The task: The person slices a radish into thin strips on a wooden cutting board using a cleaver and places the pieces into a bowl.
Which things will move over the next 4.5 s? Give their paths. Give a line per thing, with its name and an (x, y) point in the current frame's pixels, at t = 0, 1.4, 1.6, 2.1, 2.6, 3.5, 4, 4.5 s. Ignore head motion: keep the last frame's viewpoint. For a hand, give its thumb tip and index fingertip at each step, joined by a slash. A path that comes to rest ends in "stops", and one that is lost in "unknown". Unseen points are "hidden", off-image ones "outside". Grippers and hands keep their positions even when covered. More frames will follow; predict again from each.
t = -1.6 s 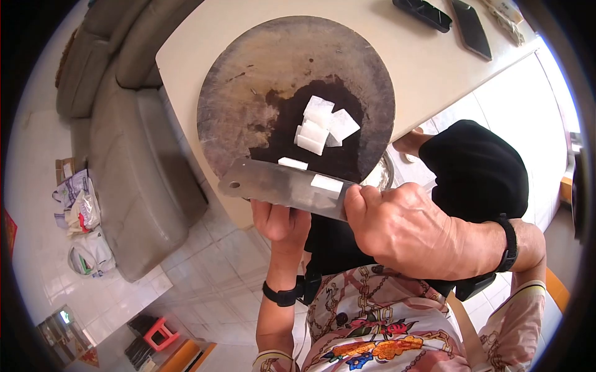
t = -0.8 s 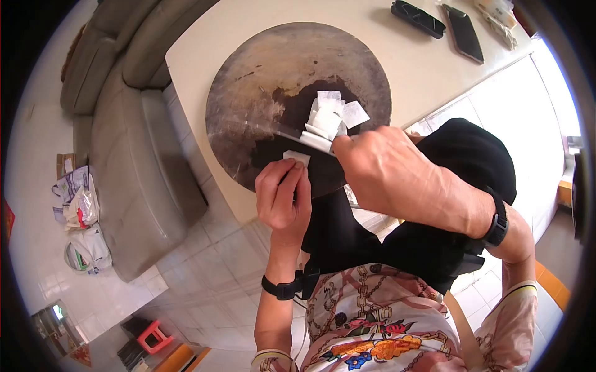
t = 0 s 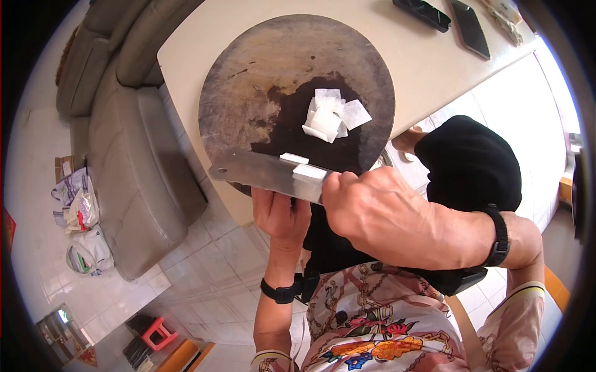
steel cleaver with black handle: (273, 176) (264, 170) (277, 141) (291, 186) (275, 181) (295, 186) (271, 177) (291, 146)
right hand: (358, 213)/(351, 196) (339, 206)/(337, 196) (347, 184)/(351, 175) (382, 219)/(377, 208) (360, 215)/(351, 195) (386, 221)/(385, 213) (352, 213)/(346, 201) (377, 195)/(380, 190)

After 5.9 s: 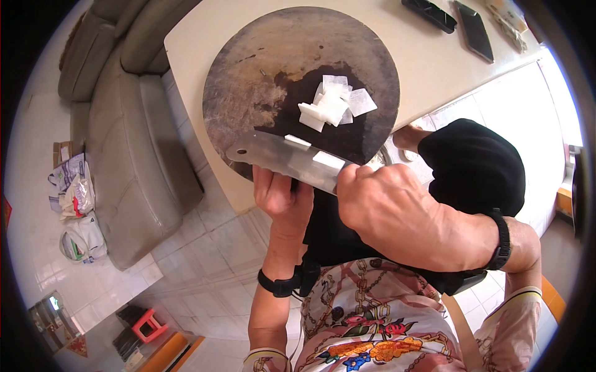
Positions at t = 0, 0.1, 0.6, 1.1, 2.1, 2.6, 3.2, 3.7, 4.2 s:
steel cleaver with black handle: (289, 161) (282, 156) (316, 101) (314, 107) (387, 61) (351, 116) (329, 151) (332, 157) (292, 141)
left hand: (306, 165)/(297, 150) (305, 161)/(297, 148) (283, 150)/(277, 143) (248, 118)/(276, 93) (297, 156)/(298, 140) (295, 152)/(288, 143) (299, 158)/(298, 152) (296, 160)/(298, 154) (294, 168)/(296, 159)
right hand: (373, 203)/(368, 190) (363, 198)/(359, 186) (375, 145)/(382, 146) (361, 145)/(371, 166) (411, 118)/(417, 138) (392, 166)/(404, 179) (389, 196)/(397, 193) (394, 202)/(404, 199) (361, 193)/(361, 187)

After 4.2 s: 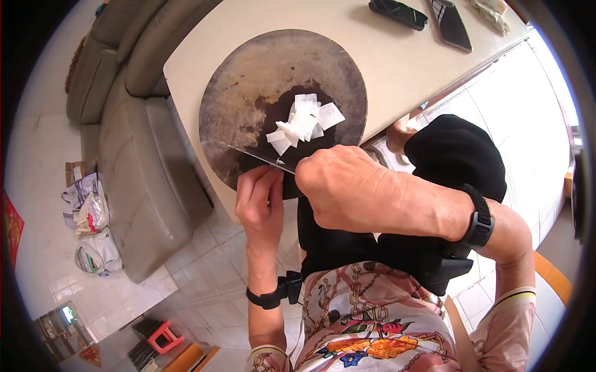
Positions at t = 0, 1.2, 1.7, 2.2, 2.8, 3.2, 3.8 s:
steel cleaver with black handle: (263, 159) (286, 180) (281, 185) (237, 163) (275, 115) (274, 146) (289, 106)
pile of square white radish slices: (305, 121) (305, 121) (305, 121) (305, 121) (305, 121) (305, 121) (308, 85)
left hand: (276, 180)/(275, 172) (284, 186)/(280, 180) (283, 189)/(281, 179) (292, 190)/(281, 177) (262, 166)/(252, 154) (283, 170)/(271, 157) (290, 161)/(276, 151)
right hand: (327, 199)/(327, 193) (354, 219)/(355, 210) (350, 230)/(344, 212) (293, 203)/(290, 190) (321, 150)/(334, 162) (332, 168)/(340, 163) (354, 151)/(363, 151)

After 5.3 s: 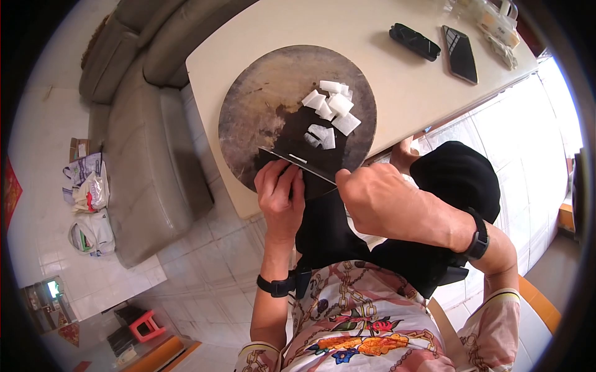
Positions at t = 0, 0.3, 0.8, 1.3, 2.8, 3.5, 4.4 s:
steel cleaver with black handle: (300, 166) (278, 155) (294, 153) hidden (305, 136) (303, 139) (292, 148)
left hand: (297, 175)/(295, 166) (297, 177)/(295, 166) (295, 174)/(295, 164) (297, 174)/(296, 163) (298, 162)/(296, 152) stops
right hand: (359, 202)/(358, 195) (325, 186)/(328, 179) (348, 191)/(353, 188) unknown

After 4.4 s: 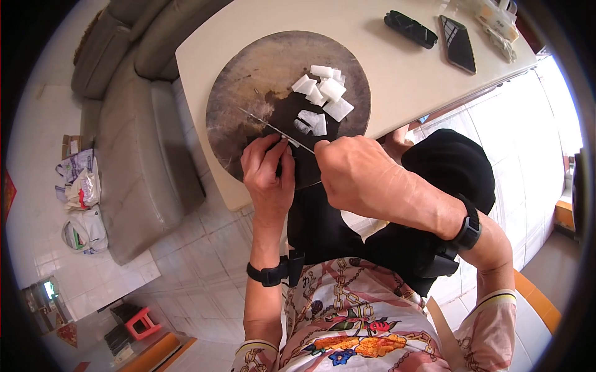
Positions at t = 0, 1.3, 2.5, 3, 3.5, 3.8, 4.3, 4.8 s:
steel cleaver with black handle: (280, 133) (296, 126) (337, 77) (342, 79) (335, 90) (333, 88) (307, 143) (298, 146)
white radish chunk: (291, 141) (285, 152) hidden hidden hidden hidden hidden hidden
thin translucent radish slice: hidden hidden hidden (309, 120) (305, 128) (303, 133) (299, 137) (294, 141)
left hand: (286, 152)/(285, 141) (281, 159)/(276, 147) (290, 149)/(290, 137) (303, 133)/(301, 116) (301, 135)/(299, 127) (299, 138)/(297, 129) (298, 154)/(294, 145) (287, 153)/(276, 142)
right hand: (329, 172)/(337, 168) (346, 157)/(353, 165) (371, 123)/(378, 143) (380, 128)/(385, 148) (374, 139)/(384, 157) (374, 139)/(386, 153) (376, 182)/(378, 176) (370, 178)/(368, 172)

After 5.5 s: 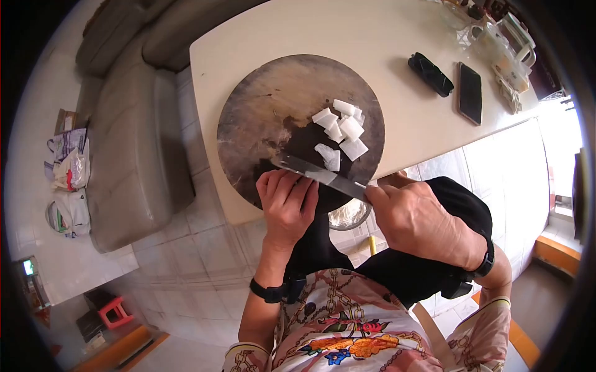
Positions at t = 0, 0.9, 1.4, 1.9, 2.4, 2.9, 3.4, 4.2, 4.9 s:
steel cleaver with black handle: (323, 177) (296, 163) (296, 173) (313, 126) (327, 124) (334, 117) (330, 123) (314, 146) (319, 151)
thin translucent radish slice: hidden hidden hidden (316, 174) (303, 186) (303, 191) (303, 196) (303, 196) hidden
thin translucent radish slice: (323, 150) (323, 150) (323, 150) (323, 150) (323, 150) (324, 152) (308, 160) (309, 164) (315, 164)
left hand: (313, 186)/(309, 179) (313, 189)/(311, 179) (312, 189)/(310, 181) (320, 183)/(315, 165) (311, 188)/(307, 180) (321, 162)/(327, 149) (311, 166)/(312, 158) (301, 172)/(305, 160) (315, 176)/(316, 167)
right hand: (386, 213)/(383, 203) (352, 202)/(350, 195) (351, 210)/(349, 203) (357, 171)/(366, 173) (371, 172)/(379, 173) (381, 176)/(385, 173) (376, 182)/(384, 181) (361, 194)/(371, 193) (363, 195)/(371, 193)

